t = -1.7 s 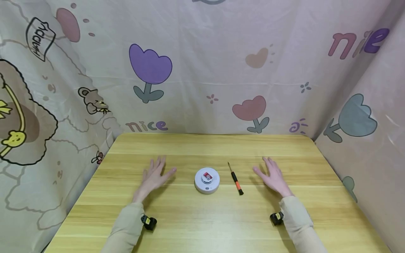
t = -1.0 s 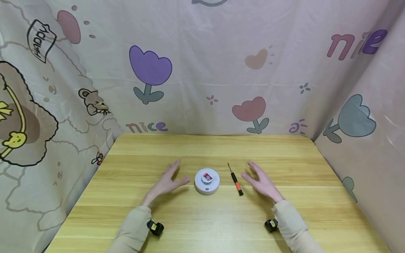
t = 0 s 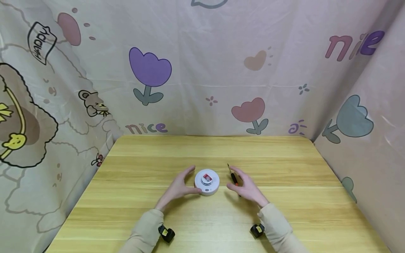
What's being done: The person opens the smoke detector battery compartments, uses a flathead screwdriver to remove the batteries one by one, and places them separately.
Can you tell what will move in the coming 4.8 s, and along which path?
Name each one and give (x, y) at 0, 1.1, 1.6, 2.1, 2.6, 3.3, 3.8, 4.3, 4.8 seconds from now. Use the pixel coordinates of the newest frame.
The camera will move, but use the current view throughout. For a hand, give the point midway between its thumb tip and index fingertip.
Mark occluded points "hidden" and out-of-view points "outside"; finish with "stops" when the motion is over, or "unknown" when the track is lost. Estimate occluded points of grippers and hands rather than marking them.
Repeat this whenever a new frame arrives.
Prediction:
left hand: (194, 181) (197, 183) (198, 184) (198, 184) (198, 185) stops
right hand: (225, 177) (214, 182) (212, 183) (211, 183) (211, 184) (210, 185) stops

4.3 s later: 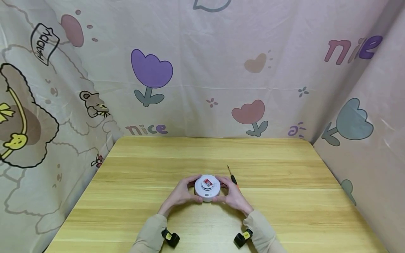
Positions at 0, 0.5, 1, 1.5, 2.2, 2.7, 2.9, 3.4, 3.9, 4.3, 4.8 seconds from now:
left hand: (198, 190) (197, 189) (199, 188) (198, 186) (197, 183) (196, 181) stops
right hand: (209, 190) (209, 188) (210, 187) (211, 187) (213, 184) stops

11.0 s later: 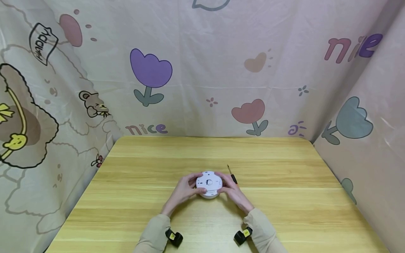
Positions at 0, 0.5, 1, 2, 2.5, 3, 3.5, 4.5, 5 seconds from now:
white oval mounting plate: (209, 183) (209, 183) (209, 183) (209, 183) (209, 183) (209, 183) (210, 182) (231, 173) (243, 170)
right hand: (212, 184) (212, 184) (212, 185) (211, 185) (210, 186) (210, 187) (211, 186) (232, 179) (244, 176)

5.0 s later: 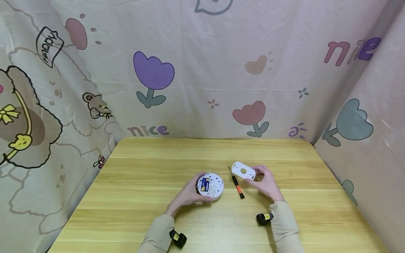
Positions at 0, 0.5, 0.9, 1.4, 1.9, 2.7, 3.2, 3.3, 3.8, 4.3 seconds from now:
white oval mounting plate: (244, 171) (253, 168) (256, 168) stops
right hand: (245, 177) (255, 173) (258, 173) (258, 174) (258, 175) (258, 175) (259, 173) (259, 172) (262, 169) (254, 172)

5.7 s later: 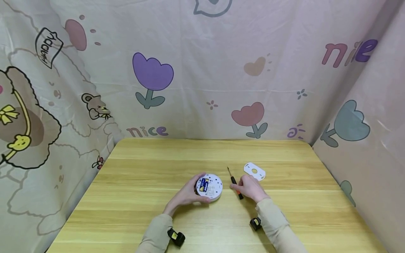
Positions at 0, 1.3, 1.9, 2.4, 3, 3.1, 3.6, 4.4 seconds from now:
black and orange screwdriver: (235, 183) (238, 168) (240, 167) (240, 169) (238, 171) (238, 171) (238, 173) (236, 176)
left hand: (203, 188) (203, 188) (203, 188) (203, 189) (199, 186) (198, 186) (193, 183) (195, 182)
right hand: (233, 191) (234, 173) (237, 171) (236, 171) (234, 173) (234, 173) (233, 175) (231, 178)

